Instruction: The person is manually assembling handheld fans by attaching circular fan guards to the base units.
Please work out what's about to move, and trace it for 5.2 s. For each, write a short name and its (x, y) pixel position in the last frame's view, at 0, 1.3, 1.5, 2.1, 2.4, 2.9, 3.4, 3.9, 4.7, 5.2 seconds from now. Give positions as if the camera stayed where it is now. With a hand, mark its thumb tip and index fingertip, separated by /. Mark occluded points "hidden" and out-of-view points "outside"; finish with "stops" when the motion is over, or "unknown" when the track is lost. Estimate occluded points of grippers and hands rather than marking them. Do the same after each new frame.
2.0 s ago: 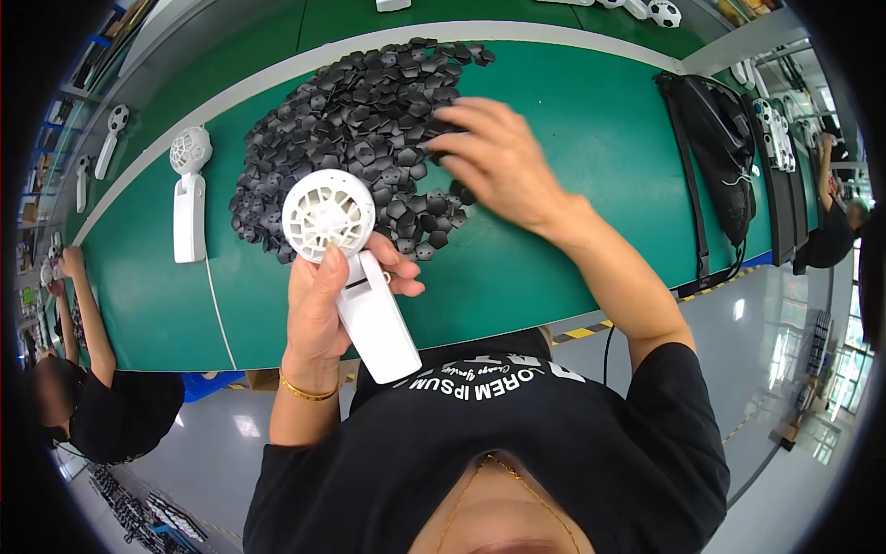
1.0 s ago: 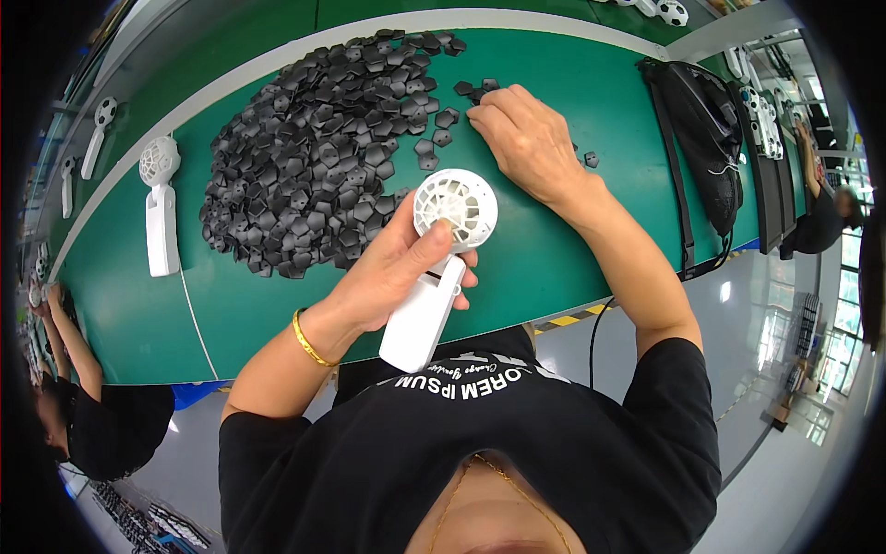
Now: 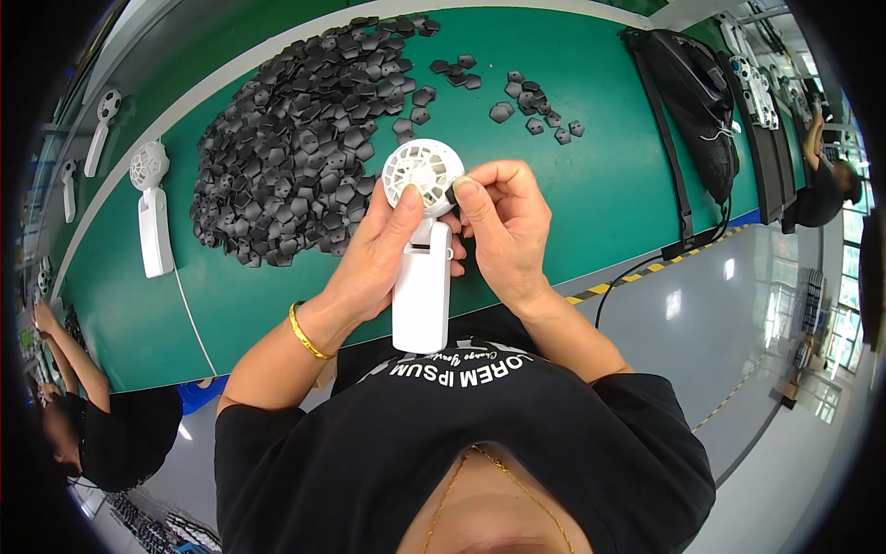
white handheld fan: (422, 244) (430, 245) (428, 245) (436, 252) (442, 254) (439, 262) (439, 262) (446, 262) (440, 275) (440, 277)
black pentagon patch: (453, 194) (460, 198) (461, 197) (479, 227) (486, 233) (483, 250) (485, 242) hidden hidden hidden
black pentagon patch: (534, 126) (538, 124) (535, 122) (493, 178) (505, 188) (503, 207) (504, 203) (511, 207) hidden hidden
black pentagon patch: (576, 127) (576, 127) (576, 127) (576, 127) (576, 127) (576, 127) (557, 130) (524, 196) (515, 231) (513, 235)
left hand: (409, 182)/(433, 177) (453, 220)/(431, 187) (454, 220)/(432, 186) (469, 248)/(447, 176) (474, 257)/(457, 178) (470, 270)/(457, 188) (474, 263)/(456, 181) (482, 268)/(464, 187) (474, 295)/(481, 212) (471, 296)/(482, 210)
right hand: (460, 184)/(466, 181) (544, 135)/(550, 125) (538, 127)/(542, 117) (490, 167)/(490, 165) (491, 180)/(495, 170) (514, 168)/(517, 162) (565, 131)/(571, 126) (536, 183)/(529, 188) (501, 224)/(511, 219) (495, 232)/(505, 214)

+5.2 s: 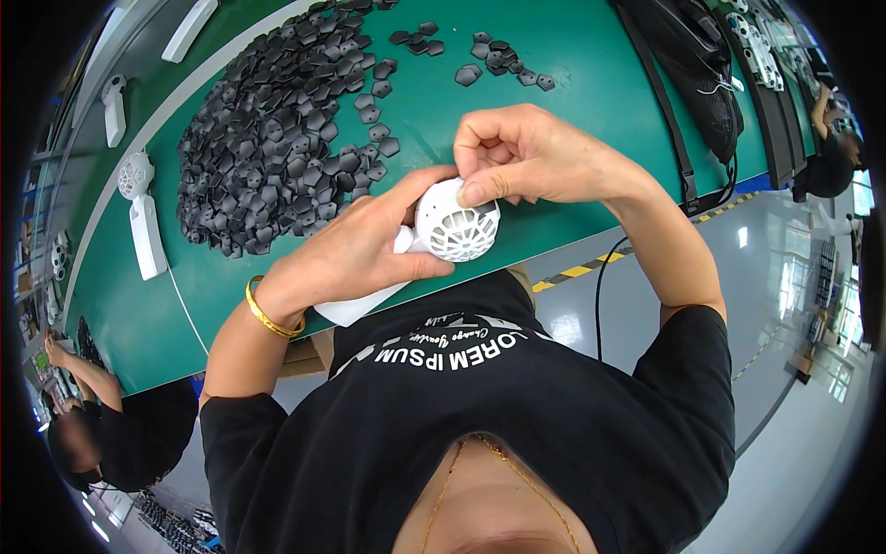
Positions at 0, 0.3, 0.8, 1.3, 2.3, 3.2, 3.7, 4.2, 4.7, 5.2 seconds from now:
black pentagon patch: (480, 202) (475, 197) (465, 190) (467, 187) (471, 189) (476, 201) (476, 198) (480, 206) (485, 220) hidden
right hand: (461, 200)/(474, 180) (469, 189)/(482, 184) (463, 186)/(469, 179) (461, 171)/(472, 176) (460, 179)/(486, 177) (460, 203)/(481, 186) (462, 182)/(493, 186) (467, 203)/(494, 191) (475, 231)/(486, 195) (480, 235)/(481, 186)

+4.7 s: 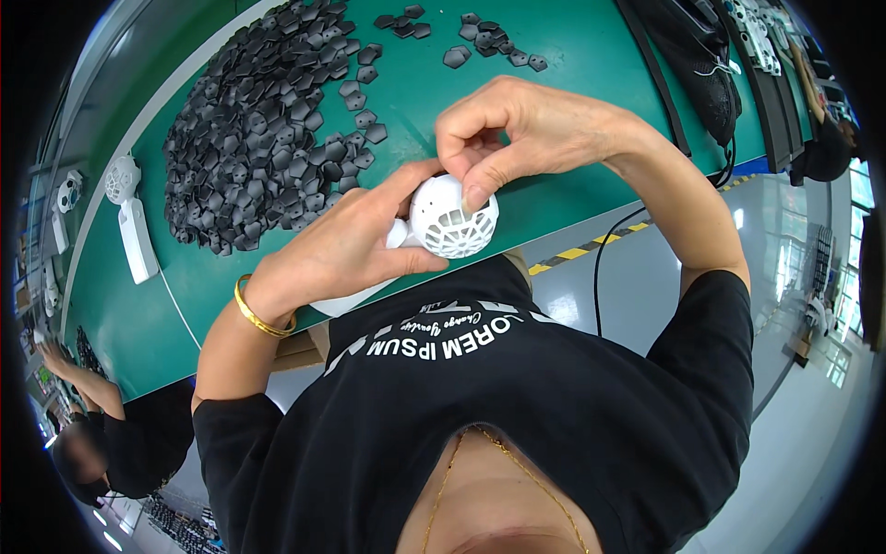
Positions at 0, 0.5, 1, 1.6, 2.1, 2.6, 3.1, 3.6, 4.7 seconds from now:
white handheld fan: (407, 247) (404, 242) (364, 236) (376, 63) (344, 82) (315, 78) (312, 89) (286, 101) (242, 66)
black pentagon patch: (537, 62) (537, 62) (537, 62) (537, 62) (531, 72) (532, 70) (538, 73) (437, 152) hidden
left hand: (441, 268)/(448, 176) (442, 267)/(446, 171) (414, 262)/(416, 116) (386, 75)/(367, 37) (368, 102)/(352, 44) (358, 96)/(337, 48) (340, 101)/(333, 66) (325, 85)/(333, 67) (360, 72)/(336, 33)
right hand: (469, 215)/(480, 178) (475, 219)/(474, 168) (445, 269)/(384, 180) (425, 170)/(433, 87) (540, 74)/(550, 60) (543, 63)/(550, 57) (543, 73)/(544, 61) (445, 159)/(433, 144) (382, 152)/(404, 114)

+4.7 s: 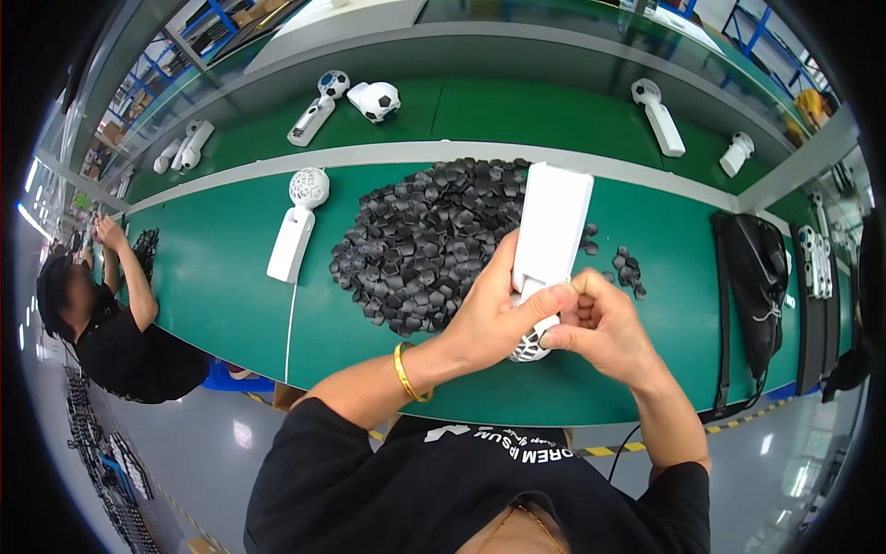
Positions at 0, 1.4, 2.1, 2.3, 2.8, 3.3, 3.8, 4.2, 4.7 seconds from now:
white handheld fan: (544, 266) (451, 137) (451, 137) (451, 137) (451, 137) (451, 137) (451, 137) (451, 137) hidden
white handheld fan: (374, 100) (579, 264) (532, 355) (506, 343) (491, 352) (501, 352) (520, 361) stops
black pentagon patch: hidden hidden hidden hidden (543, 256) (558, 265) (544, 324) (546, 325) (548, 331)
left hand: (571, 288)/(553, 237) (533, 316)/(584, 280) (506, 317)/(526, 293) (460, 275)/(523, 289) (500, 302)/(514, 282) (514, 308)/(515, 282) (528, 317)/(524, 290) (532, 318)/(525, 289) (535, 321)/(529, 294)
right hand: (543, 332)/(565, 312) (632, 249)/(616, 219) (525, 429)/(582, 396) (492, 436)/(501, 429) (549, 269)/(550, 253) (559, 266)/(560, 260) (555, 321)/(554, 320) (552, 316)/(556, 325) (551, 326)/(563, 332)

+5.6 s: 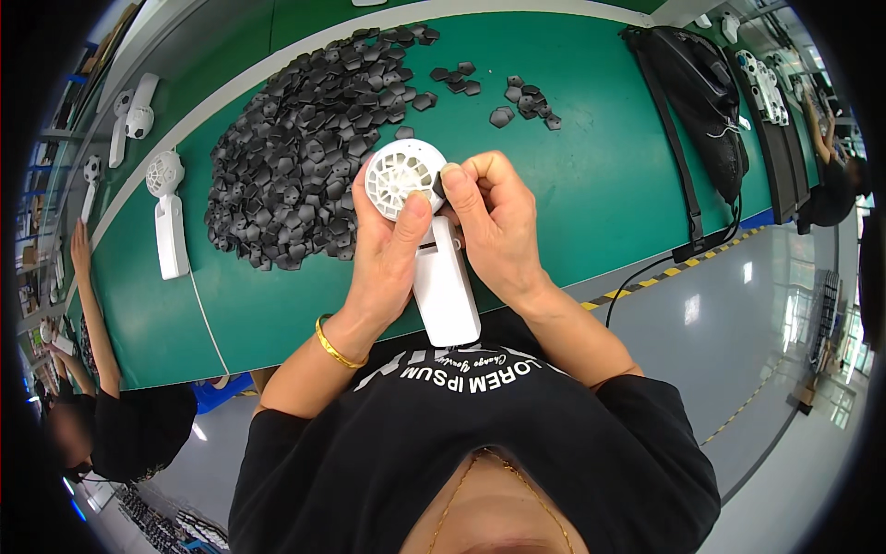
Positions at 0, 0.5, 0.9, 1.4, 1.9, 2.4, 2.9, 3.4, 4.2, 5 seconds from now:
white handheld fan: (429, 241) (431, 251) (440, 261) (439, 259) (436, 253) (438, 261) (444, 269) (443, 265) (448, 280) (449, 288)
black pentagon patch: (439, 184) (446, 216) (480, 235) (480, 232) (465, 210) (480, 235) (486, 249) (484, 243) hidden hidden
black pentagon patch: (465, 68) (465, 68) (465, 68) (464, 69) (475, 142) (478, 189) (489, 209) (485, 201) hidden hidden
black pentagon patch: (552, 122) (552, 122) (552, 122) (552, 122) (552, 122) (552, 122) (552, 122) (554, 121) (504, 220) (515, 241)
left hand: (414, 190)/(388, 155) (432, 216)/(408, 167) (467, 240)/(441, 176) (469, 244)/(442, 178) (446, 211)/(427, 166) (469, 243)/(447, 172) (479, 262)/(455, 184) (476, 251)/(451, 174) (496, 289)/(478, 207) (489, 306)/(490, 229)
right hand: (446, 174)/(455, 188) (446, 200)/(440, 166) (488, 98)/(489, 91) (473, 72)/(473, 66) (484, 128)/(479, 127) (475, 183)/(479, 176) (488, 198)/(495, 195) (556, 125)/(565, 113) (496, 204)/(499, 203) (506, 248)/(505, 224)

